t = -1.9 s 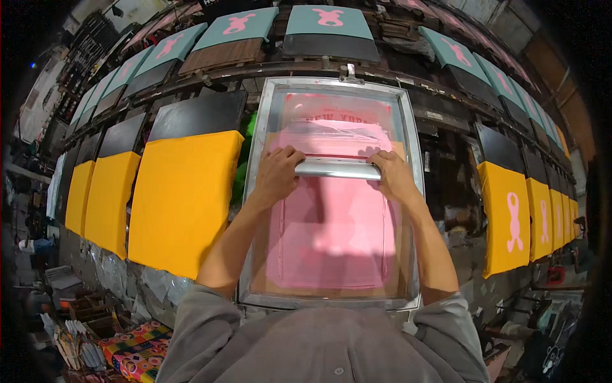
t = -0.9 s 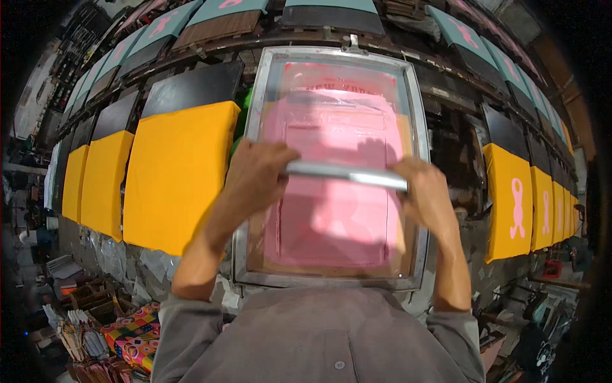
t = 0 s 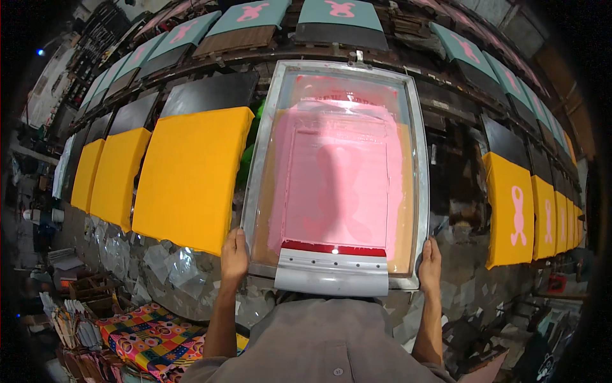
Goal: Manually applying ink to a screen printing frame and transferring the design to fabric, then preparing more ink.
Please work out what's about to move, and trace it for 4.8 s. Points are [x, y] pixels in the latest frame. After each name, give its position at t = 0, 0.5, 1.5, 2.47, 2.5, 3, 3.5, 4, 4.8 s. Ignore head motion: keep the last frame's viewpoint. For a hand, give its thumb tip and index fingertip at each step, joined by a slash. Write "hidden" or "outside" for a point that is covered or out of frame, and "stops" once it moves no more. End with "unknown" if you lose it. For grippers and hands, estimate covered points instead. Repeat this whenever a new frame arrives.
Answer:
aluminum squeegee with red blade: [333, 268] [331, 269] [189, 251] [175, 241] [175, 241] [174, 231] [198, 122] [197, 145] [174, 230]
metal screen printing frame with bunny stencil: [338, 169] [338, 169] [210, 167] [187, 161] stops
left hand: [241, 230]/[239, 226] [238, 227]/[242, 234] [133, 215]/[140, 220] [134, 210]/[137, 206] [136, 215]/[136, 206] [141, 228]/[146, 214] [161, 131]/[168, 124] [159, 148]/[164, 142] [144, 228]/[146, 216]
right hand: [430, 239]/[429, 237] [428, 239]/[423, 238] [273, 231]/[279, 230] [227, 228]/[238, 219] [217, 234]/[225, 220] [191, 245]/[183, 225] [217, 122]/[214, 116] [217, 144]/[216, 136] [195, 241]/[189, 223]

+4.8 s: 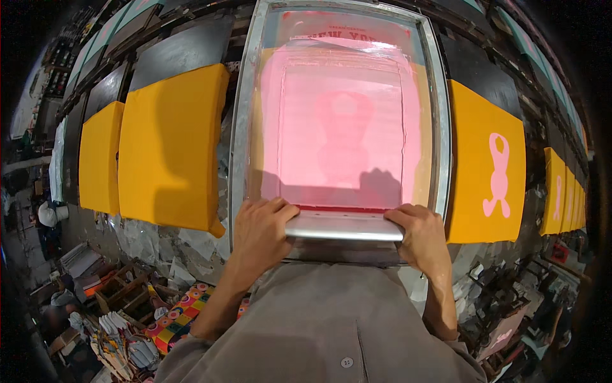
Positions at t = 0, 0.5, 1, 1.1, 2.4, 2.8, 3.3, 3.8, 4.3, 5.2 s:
aluminum squeegee with red blade: [343, 224] [348, 188] [346, 95] [347, 89] [349, 143] [346, 215] [344, 236] [347, 87] [347, 64] [340, 234]
left hand: [288, 233]/[294, 214] [286, 194]/[290, 179] [296, 95]/[302, 80] [294, 87]/[301, 74] [288, 144]/[294, 131] [288, 218]/[294, 202] [287, 238]/[296, 222] [292, 92]/[300, 78] [290, 67]/[298, 56] [282, 246]/[297, 226]
right hand: [404, 239]/[391, 215] [410, 196]/[401, 178] [394, 98]/[386, 86] [399, 95]/[390, 82] [408, 152]/[396, 136] [404, 226]/[392, 206] [407, 242]/[394, 224] [401, 97]/[391, 85] [402, 74]/[388, 62] [397, 254]/[386, 229]

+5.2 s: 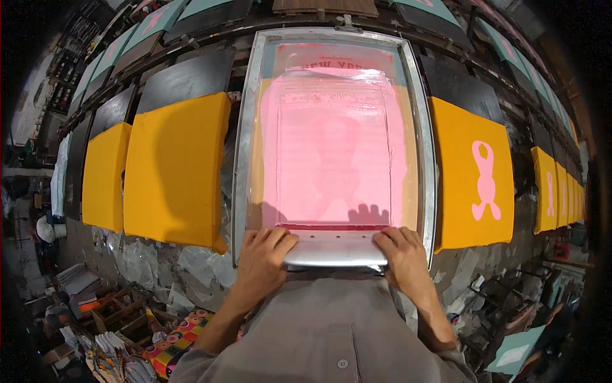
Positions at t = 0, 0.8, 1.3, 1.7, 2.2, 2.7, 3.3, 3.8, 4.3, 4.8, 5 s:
aluminum squeegee with red blade: [336, 246] [332, 249] [332, 251] [333, 252] [331, 254] [324, 257] [336, 260] [338, 242] [330, 84] [361, 124] [371, 159]
left hand: [281, 258]/[295, 238] [230, 221]/[234, 221] [225, 221]/[231, 225] [224, 225]/[230, 230] [214, 231]/[220, 231] [209, 225]/[215, 236] [249, 245]/[242, 223] [282, 254]/[288, 231] [283, 88]/[291, 75] [307, 112]/[321, 105] [318, 137]/[327, 134]
right hand: [391, 261]/[378, 237] [435, 217]/[427, 219] [440, 219]/[431, 221] [439, 217]/[430, 211] [439, 216]/[434, 209] [432, 216]/[430, 213] [420, 240]/[431, 220] [396, 247]/[383, 226] [380, 86]/[367, 79] [411, 148]/[403, 136] [415, 193]/[408, 178]

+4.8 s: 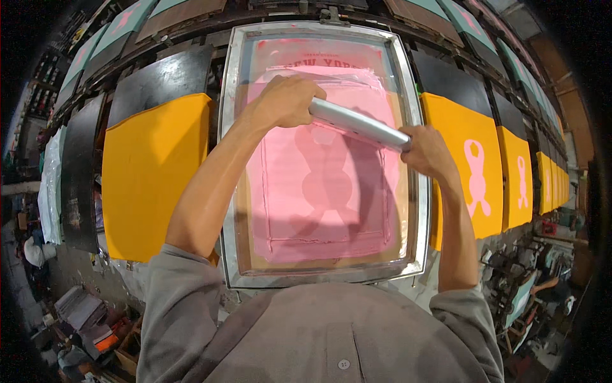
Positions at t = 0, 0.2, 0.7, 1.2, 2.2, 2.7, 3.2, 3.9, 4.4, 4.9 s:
aluminum squeegee with red blade: [358, 125] [367, 162] [349, 219] [327, 112] [307, 84] [287, 141] [292, 210] [323, 109] [321, 95] [322, 86]
left hand: [301, 114]/[316, 106] [314, 142]/[323, 138] [295, 192]/[308, 190] [279, 107]/[290, 96] [258, 95]/[265, 78] [252, 180]/[248, 165] [276, 257]/[264, 247] [274, 123]/[278, 110] [267, 100]/[276, 85] [268, 93]/[276, 80]
right hand: [408, 152]/[400, 138] [411, 198]/[403, 182] [390, 255]/[386, 240] [384, 129]/[375, 117] [366, 88]/[354, 81] [346, 115]/[333, 114] [340, 156]/[321, 160] [385, 109]/[370, 100] [381, 98]/[368, 90] [377, 91]/[368, 83]

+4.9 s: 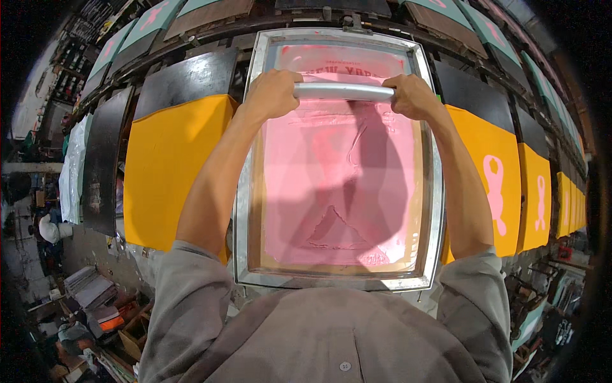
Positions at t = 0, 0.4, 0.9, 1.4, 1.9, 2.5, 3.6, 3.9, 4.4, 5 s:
aluminum squeegee with red blade: [343, 95] [344, 132] [339, 229] [342, 237] [342, 115] [346, 89] [335, 234] [334, 265] [344, 144] [340, 99]
left hand: [289, 98]/[298, 87] [287, 137]/[293, 125] [280, 232]/[289, 219] [280, 240]/[287, 226] [291, 115]/[298, 99] [293, 91]/[302, 78] [278, 236]/[285, 222] [283, 271]/[287, 256] [276, 155]/[286, 141] [285, 104]/[292, 92]
right hand: [397, 102]/[388, 94] [403, 141]/[392, 131] [397, 236]/[386, 222] [405, 238]/[393, 228] [395, 120]/[385, 112] [400, 98]/[393, 91] [393, 238]/[383, 224] [392, 272]/[382, 257] [413, 157]/[398, 145] [396, 104]/[386, 97]

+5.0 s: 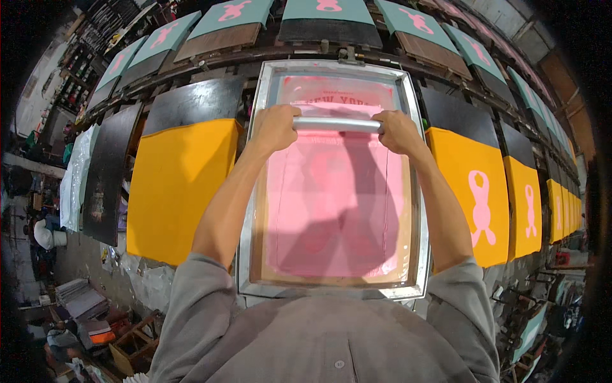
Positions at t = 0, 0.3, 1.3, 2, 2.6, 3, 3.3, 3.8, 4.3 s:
aluminum squeegee with red blade: [337, 126] [336, 121] [333, 286] [332, 284] [330, 289] [327, 295] [325, 297] [325, 298] [331, 298]
metal screen printing frame with bunny stencil: [335, 173] [335, 173] [335, 173] [333, 179] [326, 180] [324, 187] [325, 187] [324, 187] [327, 192]
left hand: [288, 130]/[294, 120] [290, 125]/[296, 114] [265, 282]/[256, 259] [233, 254]/[237, 250] [222, 265]/[230, 264] [211, 267]/[219, 274] [210, 267]/[219, 270] [216, 268]/[215, 263] [222, 262]/[225, 261]
right hand: [386, 130]/[376, 124] [385, 128]/[375, 123] [406, 280]/[413, 257] [431, 249]/[427, 246] [432, 253]/[424, 246] [431, 256]/[424, 251] [428, 258]/[424, 252] stops

